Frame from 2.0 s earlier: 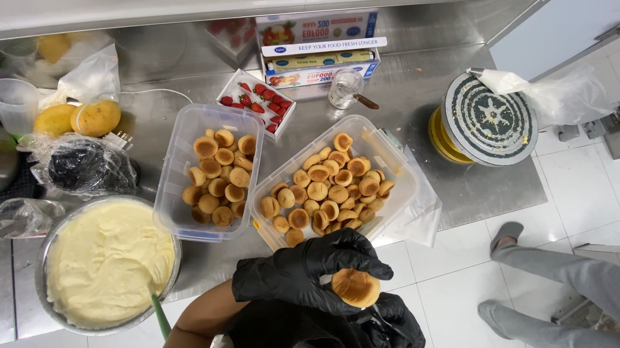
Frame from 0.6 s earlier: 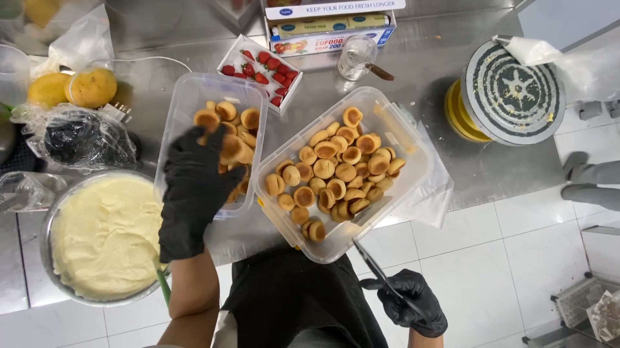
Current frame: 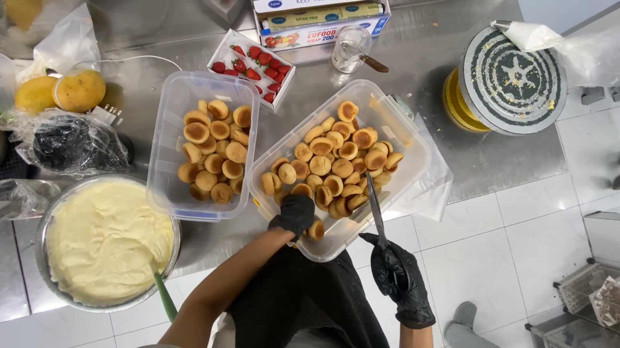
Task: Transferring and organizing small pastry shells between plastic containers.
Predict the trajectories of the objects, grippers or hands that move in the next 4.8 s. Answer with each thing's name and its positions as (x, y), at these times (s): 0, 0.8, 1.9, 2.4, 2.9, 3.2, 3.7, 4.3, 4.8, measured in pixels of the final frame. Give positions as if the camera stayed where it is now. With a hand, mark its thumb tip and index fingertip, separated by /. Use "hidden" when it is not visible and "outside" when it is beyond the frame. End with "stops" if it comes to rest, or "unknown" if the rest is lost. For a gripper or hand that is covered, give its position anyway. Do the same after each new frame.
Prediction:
metal scissors with black handles: (382, 238) (380, 237) (366, 248) (360, 243) (354, 239) (327, 238) (361, 225) (368, 225) (368, 228)
small golden pastry shell: hidden (330, 189) (345, 176) (346, 171) (336, 172) (274, 144) hidden hidden hidden
left hand: (303, 213)/(300, 207) (327, 201)/(328, 185) (333, 174)/(340, 171) (332, 168)/(340, 169) (322, 177)/(329, 168) (273, 158)/(273, 142) (315, 160)/(307, 152) (336, 153)/(333, 138) (333, 136)/(340, 130)
right hand: (385, 246)/(366, 236) (384, 247)/(364, 236) (372, 265)/(357, 247) (359, 269)/(360, 245) (355, 263)/(345, 240) (321, 256)/(324, 231) (363, 241)/(350, 230) (369, 237)/(352, 227) (371, 239)/(353, 230)

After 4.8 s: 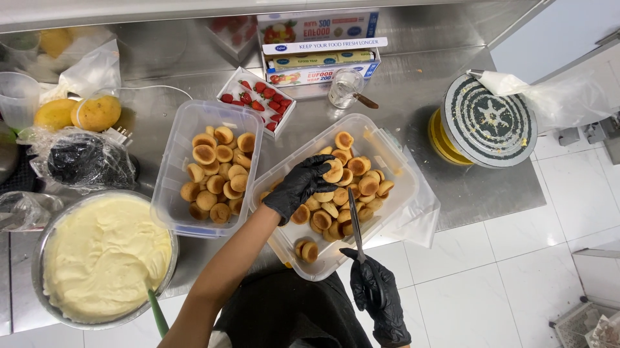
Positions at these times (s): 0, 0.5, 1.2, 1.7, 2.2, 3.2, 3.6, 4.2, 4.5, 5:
metal scissors with black handles: (359, 250) (354, 252) (340, 251) (347, 247) (350, 245) (343, 258) (369, 250) (370, 251) (373, 250) (367, 251)
small golden pastry shell: (332, 170) (339, 181) (333, 182) (340, 178) (340, 179) (287, 174) (189, 169) stops
left hand: (327, 164)/(333, 160) (328, 174)/(336, 168) (320, 176)/(327, 173) (328, 183)/(329, 177) (329, 188)/(328, 177) (277, 176)/(279, 165) (287, 190)/(286, 178) (318, 193)/(315, 187) (300, 183)/(303, 179) (308, 190)/(310, 180)
right hand: (362, 260)/(345, 252) (364, 262)/(339, 255) (337, 275)/(338, 257) (333, 274)/(346, 248) (334, 269)/(354, 243) (351, 282)/(341, 265) (371, 264)/(356, 254) (374, 263)/(357, 252) (377, 259)/(359, 251) (370, 262)/(353, 254)

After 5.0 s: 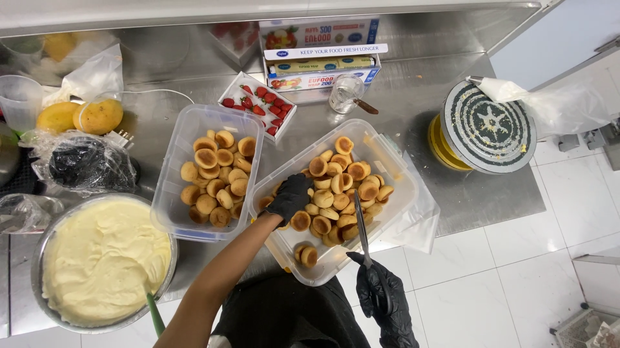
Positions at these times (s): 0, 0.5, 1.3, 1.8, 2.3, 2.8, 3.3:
metal scissors with black handles: (366, 253) (358, 256) (354, 258) (351, 257) (348, 263) (337, 257) (333, 223)
small golden pastry shell: hidden (341, 188) (338, 194) (335, 198) (324, 205) (307, 214) (217, 185)
left hand: (308, 193)/(310, 183) (330, 179)/(341, 179) (331, 186)/(338, 191) (325, 188)/(332, 192) (316, 201)/(320, 204) (303, 214)/(304, 212) (228, 189)/(216, 178)
right hand: (370, 265)/(352, 256) (366, 270)/(345, 259) (355, 281)/(348, 261) (354, 285)/(349, 262) (361, 289)/(350, 267) (356, 270)/(342, 264) (337, 245)/(338, 229)

